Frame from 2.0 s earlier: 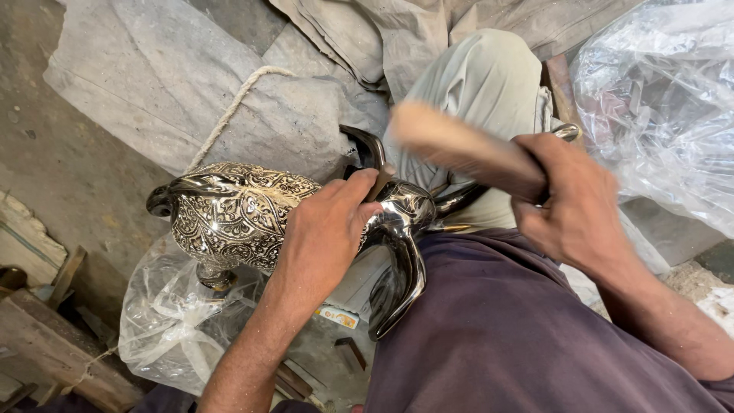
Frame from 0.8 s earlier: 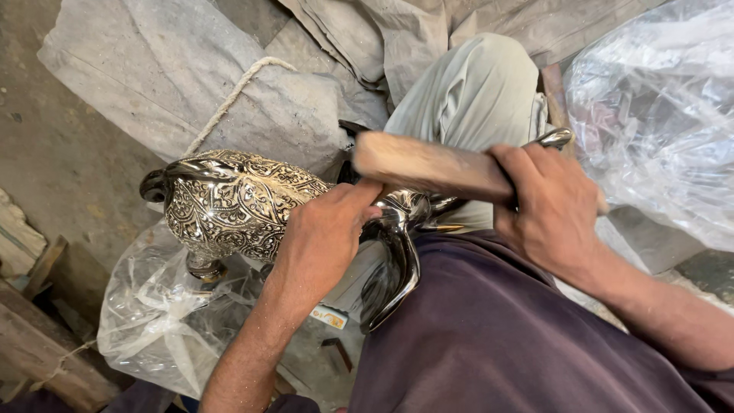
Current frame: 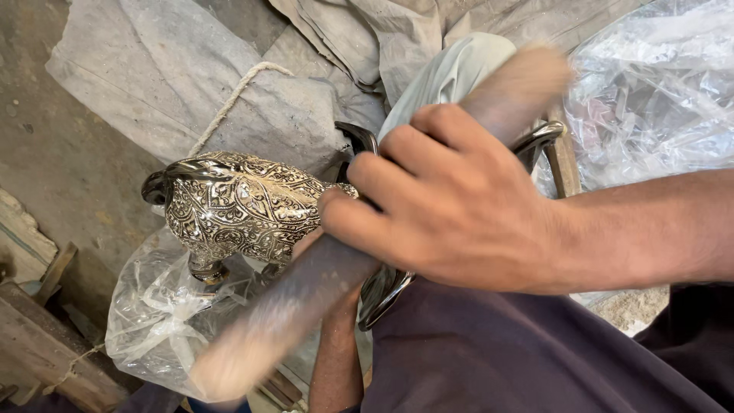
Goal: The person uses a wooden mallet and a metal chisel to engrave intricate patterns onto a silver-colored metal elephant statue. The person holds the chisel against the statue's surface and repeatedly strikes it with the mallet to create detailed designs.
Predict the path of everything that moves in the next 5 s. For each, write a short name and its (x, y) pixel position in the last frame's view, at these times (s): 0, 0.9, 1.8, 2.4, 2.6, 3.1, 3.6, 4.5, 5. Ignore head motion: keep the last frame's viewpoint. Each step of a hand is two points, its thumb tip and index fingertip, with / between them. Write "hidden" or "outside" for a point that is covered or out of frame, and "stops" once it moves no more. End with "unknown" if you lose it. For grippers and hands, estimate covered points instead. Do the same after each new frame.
flat wooden mallet: (384, 224) (445, 178) (400, 222) (404, 220) (490, 148) (500, 121) (401, 101) (446, 71) (505, 100)
small metal chisel: hidden hidden (332, 242) (333, 233) (287, 250) (343, 189) stops
left hand: (358, 239)/(354, 221) (349, 236)/(346, 217) (316, 245)/(336, 223) (341, 225)/(332, 218) (311, 232)/(296, 228) (361, 190)/(340, 176) (356, 185)/(334, 179) (360, 185)/(339, 172) (361, 188)/(345, 184)
right hand: (361, 210)/(360, 190) (383, 179)/(395, 172) (408, 181)/(402, 167) (426, 178)/(424, 164) (502, 143)/(482, 118) (546, 157)/(524, 80) (470, 129)/(438, 66) (477, 116)/(435, 57) (514, 110)/(435, 64)

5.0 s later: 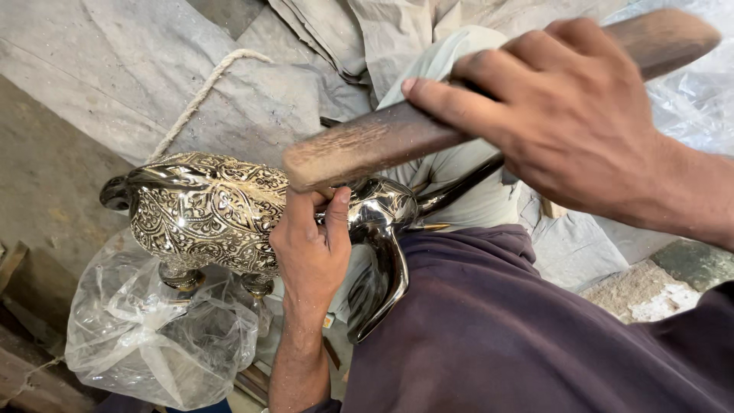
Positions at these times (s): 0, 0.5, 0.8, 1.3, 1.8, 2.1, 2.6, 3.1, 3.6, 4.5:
flat wooden mallet: (499, 101) (437, 124) (515, 138) (455, 149) (622, 129) (669, 129) (660, 237) outside (254, 306) (188, 371)
small metal chisel: (326, 193) (327, 193) (324, 203) (255, 268) (205, 317) (231, 250) (239, 259) (223, 335) (252, 310) hidden
engraved metal elephant statue: (275, 213) (275, 213) (275, 213) (275, 213) (300, 205) (285, 203) (246, 266) (218, 300) stops
left hand: (345, 191)/(328, 187) (343, 193)/(325, 184) (347, 195)/(332, 184) (341, 201)/(330, 189) (209, 307)/(213, 308) (237, 252)/(245, 245) (246, 266)/(243, 242) (236, 326)/(226, 321) (267, 302)/(243, 302) (269, 284)/(252, 281)
right hand: (506, 111)/(427, 61) (500, 108)/(436, 73) (509, 140)/(450, 80) (500, 137)/(437, 110) (579, 156)/(580, 127) (601, 159)/(603, 137) (571, 224)/(595, 194) (681, 76)/outside (265, 266)/(118, 285) (202, 329)/(133, 339)

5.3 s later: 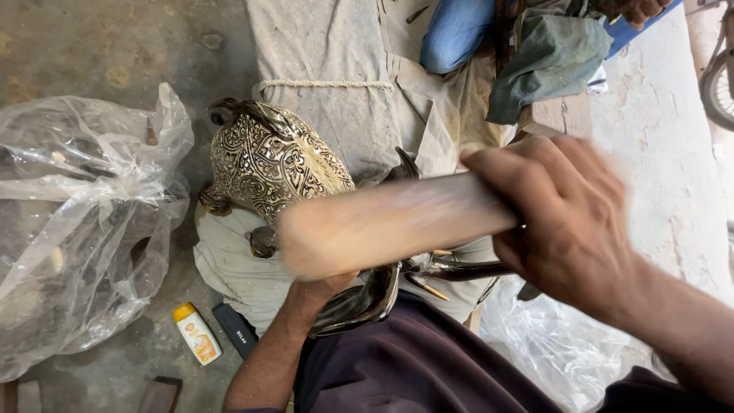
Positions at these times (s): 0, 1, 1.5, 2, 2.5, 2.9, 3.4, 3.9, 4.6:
flat wooden mallet: (459, 209) (522, 202) (524, 199) (490, 152) (510, 158) (496, 157) (499, 150) (498, 114) (522, 165)
small metal chisel: hidden hidden (312, 221) (371, 214) (367, 210) (364, 207) (360, 208) (362, 212) (353, 218)
left hand: (366, 232)/(358, 219) (362, 239)/(362, 230) (339, 223)/(318, 205) (389, 221)/(371, 200) (381, 217)/(371, 203) (380, 216)/(366, 198) (379, 217)/(364, 195) (379, 218)/(367, 211) (373, 220)/(357, 216)
right hand: (496, 180)/(468, 144) (495, 190)/(475, 165) (557, 201)/(547, 152) (525, 176)/(526, 121) (520, 152)/(488, 124) (499, 143)/(491, 114) (504, 139)/(496, 113) (515, 143)/(497, 115) (553, 169)/(543, 127)

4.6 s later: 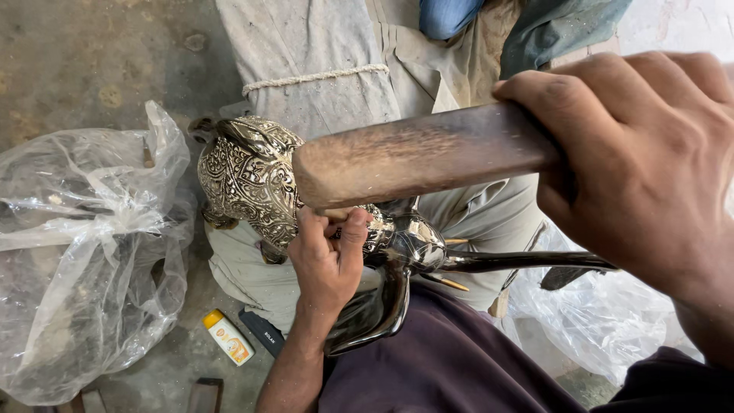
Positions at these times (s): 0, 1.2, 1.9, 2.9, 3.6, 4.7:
flat wooden mallet: (510, 140) (548, 218) (463, 255) (433, 281) (495, 251) (524, 236)
small metal chisel: (338, 215) hidden hidden (339, 242) hidden (293, 235)
left hand: (359, 215)/(343, 211) (365, 249)/(340, 228) (362, 248)/(344, 232) (355, 243)/(359, 238) (353, 233)/(352, 231) (325, 238)/(300, 222)
right hand: (549, 139)/(529, 94) (554, 188)/(562, 143) (450, 242)/(454, 207) (442, 220)/(467, 196) (479, 223)/(488, 202) (546, 283)/(570, 245)

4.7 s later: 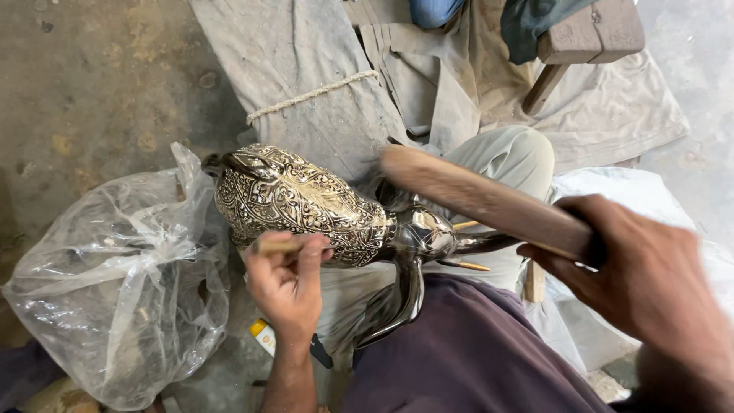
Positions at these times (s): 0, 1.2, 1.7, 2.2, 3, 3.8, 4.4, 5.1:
flat wooden mallet: (510, 212) (490, 193) (487, 205) (466, 238) (474, 223) (457, 238) (497, 196) (449, 218)
small metal chisel: (284, 245) (411, 213) (415, 212) (411, 221) (416, 240) (416, 230) (385, 210) (392, 227)
left hand: (313, 245)/(290, 234) (407, 239)/(411, 211) (412, 234)/(409, 210) (411, 242)/(404, 222) (407, 255)/(412, 233) (411, 242)/(419, 219) (394, 226)/(387, 205) (397, 241)/(392, 217)
right hand: (538, 256)/(560, 214) (498, 276)/(518, 215) (502, 299)/(514, 241) (505, 298)/(511, 239) (494, 301)/(509, 234) (491, 307)/(503, 243) (503, 293)/(521, 239) (485, 292)/(500, 225)

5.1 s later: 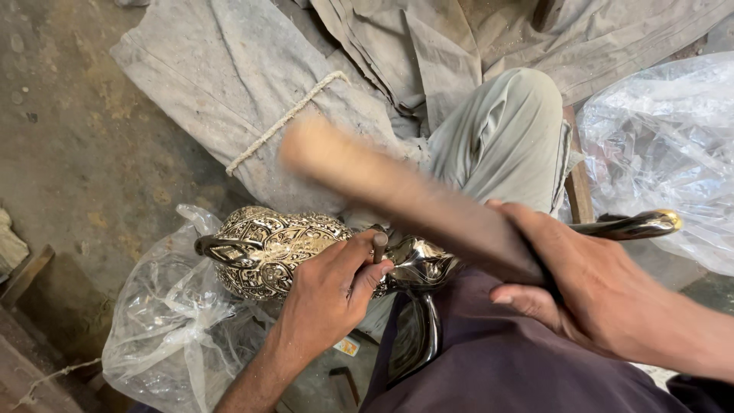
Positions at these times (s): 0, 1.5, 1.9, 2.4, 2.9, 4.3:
flat wooden mallet: (442, 216) (440, 227) (455, 233) (436, 241) (439, 264) (353, 153)
engraved metal elephant statue: (317, 247) (317, 247) (317, 247) (317, 247) (317, 247) (293, 293)
left hand: (387, 265)/(377, 236) (388, 269)/(376, 248) (390, 266)/(378, 251) (390, 276)/(391, 257) (389, 288)/(388, 275) (251, 366)/(259, 358)
right hand: (495, 298)/(505, 204) (501, 308)/(507, 215) (514, 302)/(510, 215) (488, 303)/(488, 219) (491, 316)/(487, 230) (379, 192)/(369, 168)

